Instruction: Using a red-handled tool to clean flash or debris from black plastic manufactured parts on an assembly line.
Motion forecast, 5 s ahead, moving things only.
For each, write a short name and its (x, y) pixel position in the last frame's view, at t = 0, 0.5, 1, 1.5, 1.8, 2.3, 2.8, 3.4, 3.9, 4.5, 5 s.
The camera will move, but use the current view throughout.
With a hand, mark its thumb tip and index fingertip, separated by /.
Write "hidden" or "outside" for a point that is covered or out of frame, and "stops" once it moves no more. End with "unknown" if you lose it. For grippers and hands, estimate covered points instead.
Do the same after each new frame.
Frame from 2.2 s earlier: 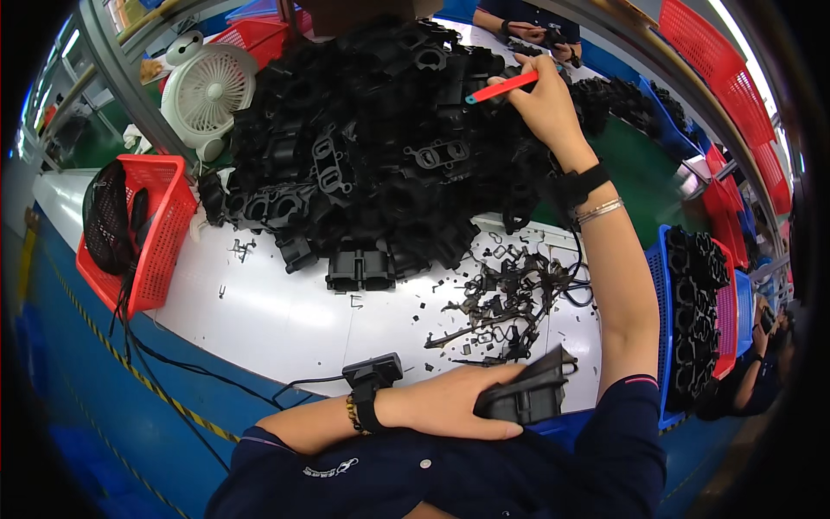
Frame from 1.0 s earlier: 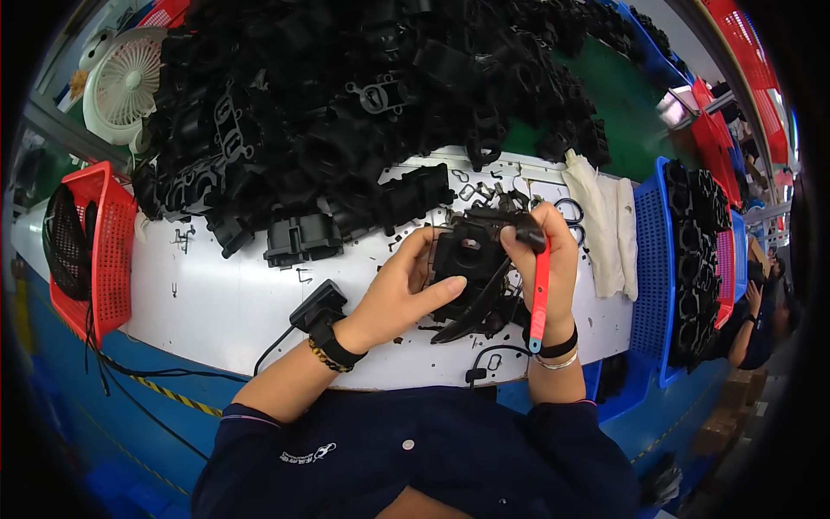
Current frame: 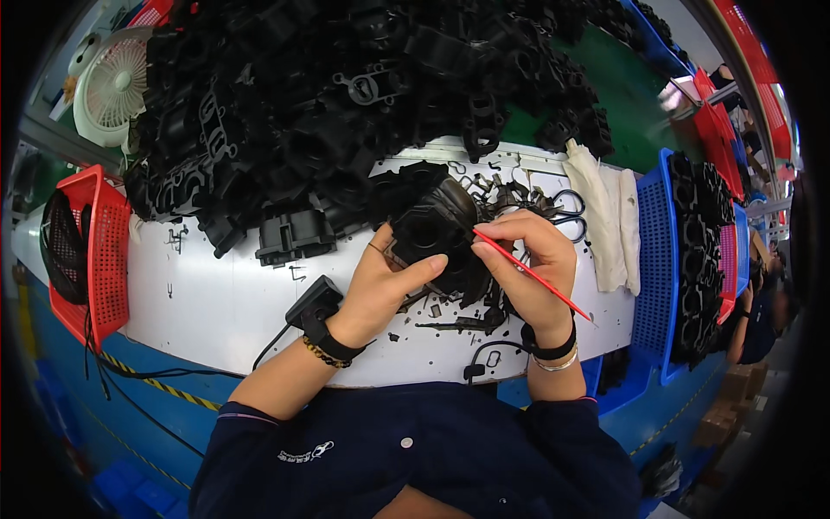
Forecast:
red-handled trimming tool: (527, 271) (528, 275) (539, 269) (597, 242) (591, 234) (540, 268) (553, 269) (536, 283) (529, 283) (577, 242) (528, 281)
black molded plastic part: (437, 240) (433, 235) (449, 244) (463, 294) (452, 302) (442, 279) (428, 257) (433, 253) (437, 249) (426, 249) (435, 251)
thin black plastic flash strip: hidden hidden (467, 204) (514, 191) (493, 198) hidden hidden hidden hidden hidden hidden
left hand: (441, 260)/(435, 219) (443, 260)/(436, 219) (453, 275)/(437, 223) (450, 322)/(468, 262) (436, 300)/(490, 291) (425, 263)/(476, 258) (429, 246)/(462, 242) (453, 278)/(439, 228) (460, 281)/(432, 225) (441, 285)/(419, 225) (412, 259)/(427, 229)
right hand: (480, 248)/(483, 230) (475, 248)/(481, 242) (502, 223)/(510, 220) (579, 190)/(582, 187) (549, 196)/(552, 193) (501, 231)/(487, 200) (496, 247)/(490, 224) (476, 260)/(481, 249) (483, 236)/(491, 231) (542, 194)/(547, 192) (476, 264)/(482, 228)

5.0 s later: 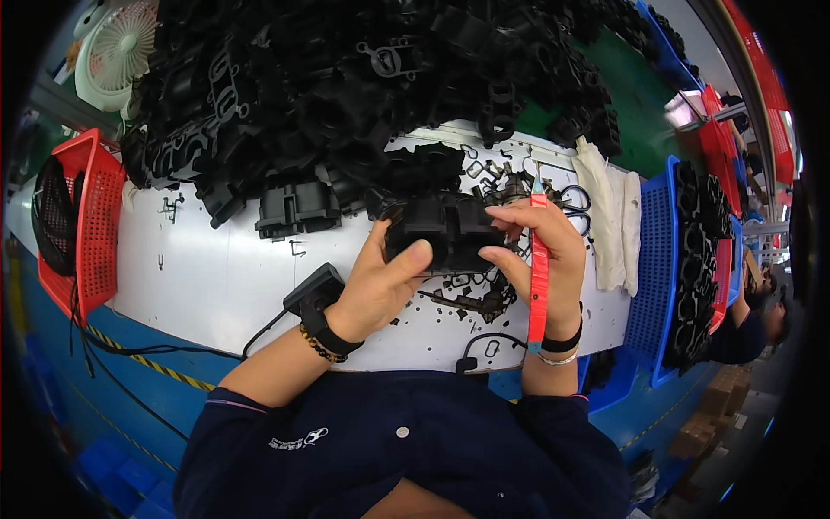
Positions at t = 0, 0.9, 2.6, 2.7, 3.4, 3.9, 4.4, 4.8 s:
red-handled trimming tool: (538, 270) (557, 263) (570, 256) (570, 257) (596, 238) (548, 272) (535, 277) (558, 276)
black molded plastic part: (445, 234) (456, 257) (456, 234) (455, 234) (440, 235) (454, 252) (458, 253) (431, 236)
left hand: (422, 239)/(437, 211) (437, 242)/(459, 220) (440, 262)/(441, 212) (441, 263)/(441, 212) (403, 237)/(432, 209) (406, 232)/(455, 230) (415, 226)/(475, 239) (389, 212)/(453, 222)
right hand: (485, 250)/(496, 213) (510, 236)/(508, 222) (508, 231)/(508, 222) (508, 231)/(509, 222) (563, 192)/(569, 181) (495, 235)/(502, 210) (507, 226)/(524, 221) (504, 227)/(508, 230)

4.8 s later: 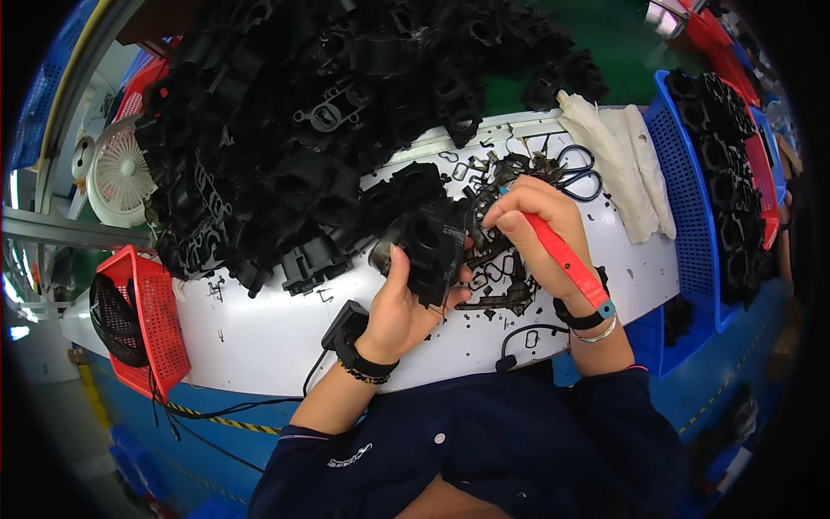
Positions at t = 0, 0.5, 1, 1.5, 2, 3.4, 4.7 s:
red-handled trimming tool: (562, 253) (537, 264) (530, 279) (558, 254) (559, 252) (574, 252) (534, 277)
black molded plastic part: (433, 249) (462, 256) (448, 259) (449, 251) (459, 251) (494, 184) (453, 244)
left hand: (386, 241)/(453, 229) (444, 276)/(453, 238) (423, 250)/(457, 236) (429, 250)/(450, 230) (457, 260)/(455, 233) (381, 234)/(453, 236) (427, 245)/(454, 222)
right hand: (487, 223)/(498, 222) (489, 223)/(499, 226) (476, 261)/(490, 257) (487, 229)/(493, 218) (488, 224)/(497, 218) (521, 193)/(533, 188) (476, 260)/(477, 245)

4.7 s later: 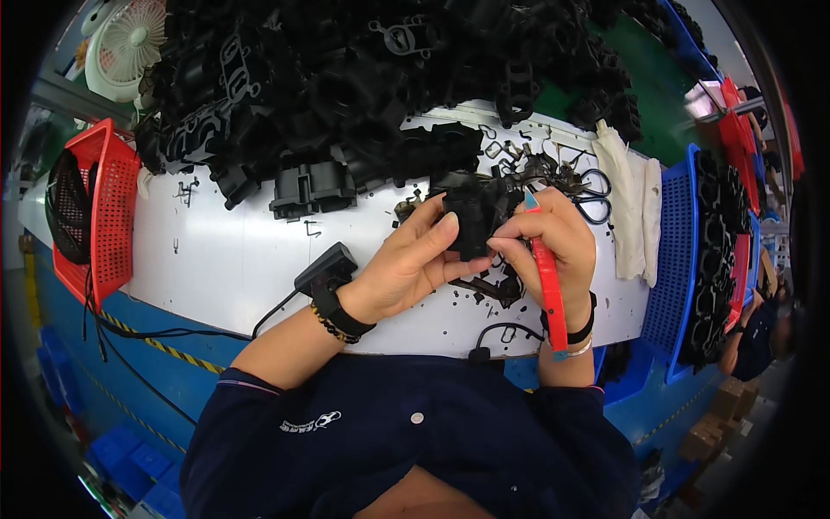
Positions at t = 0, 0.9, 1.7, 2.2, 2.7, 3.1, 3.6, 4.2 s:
red-handled trimming tool: (547, 275) (550, 272) (518, 285) (521, 283) (537, 282) (530, 290) (606, 261) (538, 281)
black molded plastic part: (475, 218) (474, 221) (466, 225) (467, 225) (472, 228) (467, 235) (474, 245) (466, 236)
left hand: (451, 210)/(475, 198) (452, 221)/(477, 205) (471, 254)/(488, 224) (469, 251)/(486, 218) (482, 261)/(486, 239) (477, 258)/(471, 211) (461, 263)/(459, 220) (469, 260)/(460, 200)
right hand: (492, 241)/(504, 227) (506, 226)/(519, 221) (477, 244)/(488, 237) (493, 230)/(504, 227) (492, 235)/(506, 229) (488, 235)/(502, 230) (601, 180)/(608, 198) (496, 231)/(498, 211)

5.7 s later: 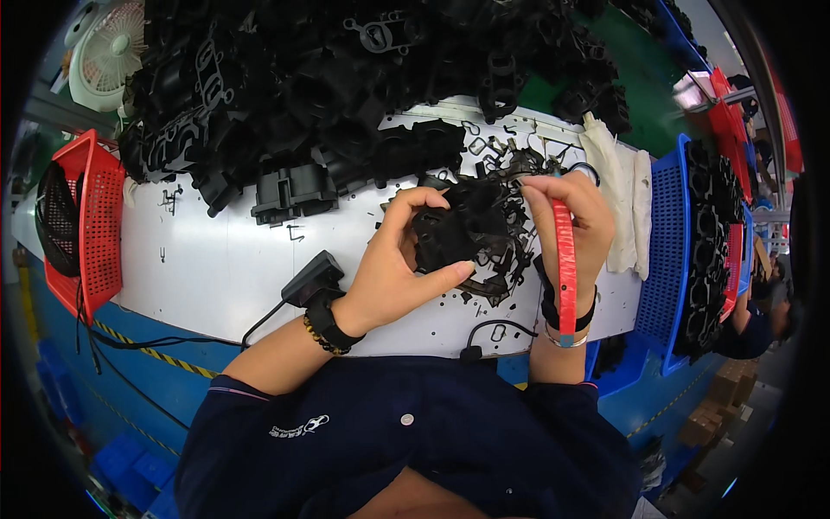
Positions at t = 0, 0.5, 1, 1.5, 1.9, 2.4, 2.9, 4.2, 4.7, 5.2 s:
red-handled trimming tool: (565, 257) (543, 274) (551, 266) (558, 254) (548, 257) (535, 264) (528, 267) (584, 264) (562, 261) (557, 263)
black molded plastic part: (459, 227) (463, 230) (463, 228) (450, 211) (447, 210) (446, 213) (449, 208) (443, 210) (449, 225) (444, 225)
left hand: (469, 273)/(447, 203) (467, 264)/(453, 206) (454, 244)/(451, 204) (460, 251)/(434, 196) (460, 249)/(431, 193) (464, 260)/(430, 204) (465, 260)/(433, 201) (421, 215)/(427, 182) (400, 203)/(434, 221) (404, 203)/(437, 205)
right hand: (528, 194)/(537, 182) (494, 229)/(502, 226) (502, 222)/(509, 212) (499, 225)/(504, 192) (485, 231)/(494, 219) (481, 232)/(490, 222) (492, 207)/(505, 205) (527, 227)/(523, 205) (499, 257)/(508, 234) (488, 270)/(491, 248)

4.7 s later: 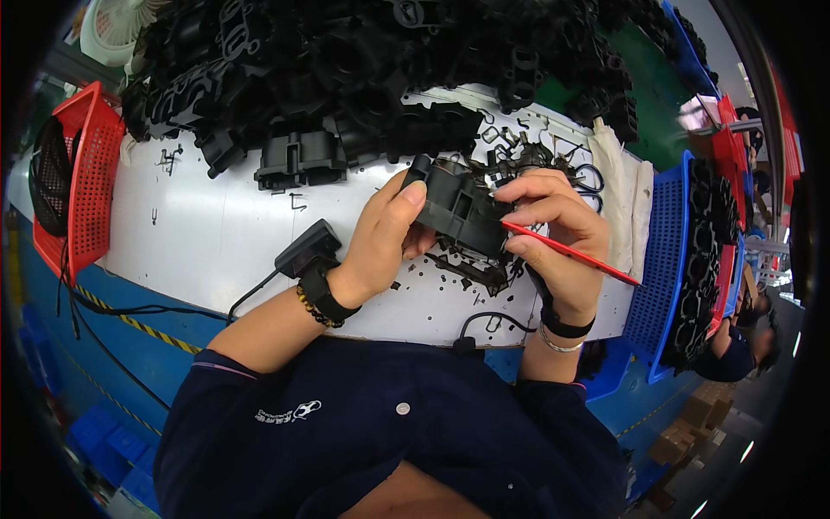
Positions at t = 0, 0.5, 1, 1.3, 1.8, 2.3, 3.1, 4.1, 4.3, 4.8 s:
red-handled trimming tool: (568, 252) (563, 254) (553, 259) (552, 252) (591, 241) (578, 242) (541, 261) (568, 235) (596, 239) (570, 248)
black molded plastic part: (458, 206) (453, 206) (454, 206) (457, 200) (458, 197) (468, 201) (469, 217) (484, 247) (483, 245) (465, 214)
left hand: (411, 180)/(441, 203) (416, 179)/(446, 187) (427, 185)/(448, 185) (437, 200)/(445, 176) (433, 207)/(441, 168) (472, 251)/(453, 160) (478, 281)/(468, 166) (473, 246)/(481, 212) (465, 240)/(487, 215) (436, 190)/(469, 185)
right hand: (506, 243)/(518, 220) (493, 255)/(499, 232) (489, 247)/(494, 231) (504, 210)/(511, 200) (543, 184)/(552, 179) (525, 197)/(535, 178) (511, 196)/(520, 189) (556, 174)/(564, 176) (574, 170)/(580, 183) (519, 211)/(526, 177)

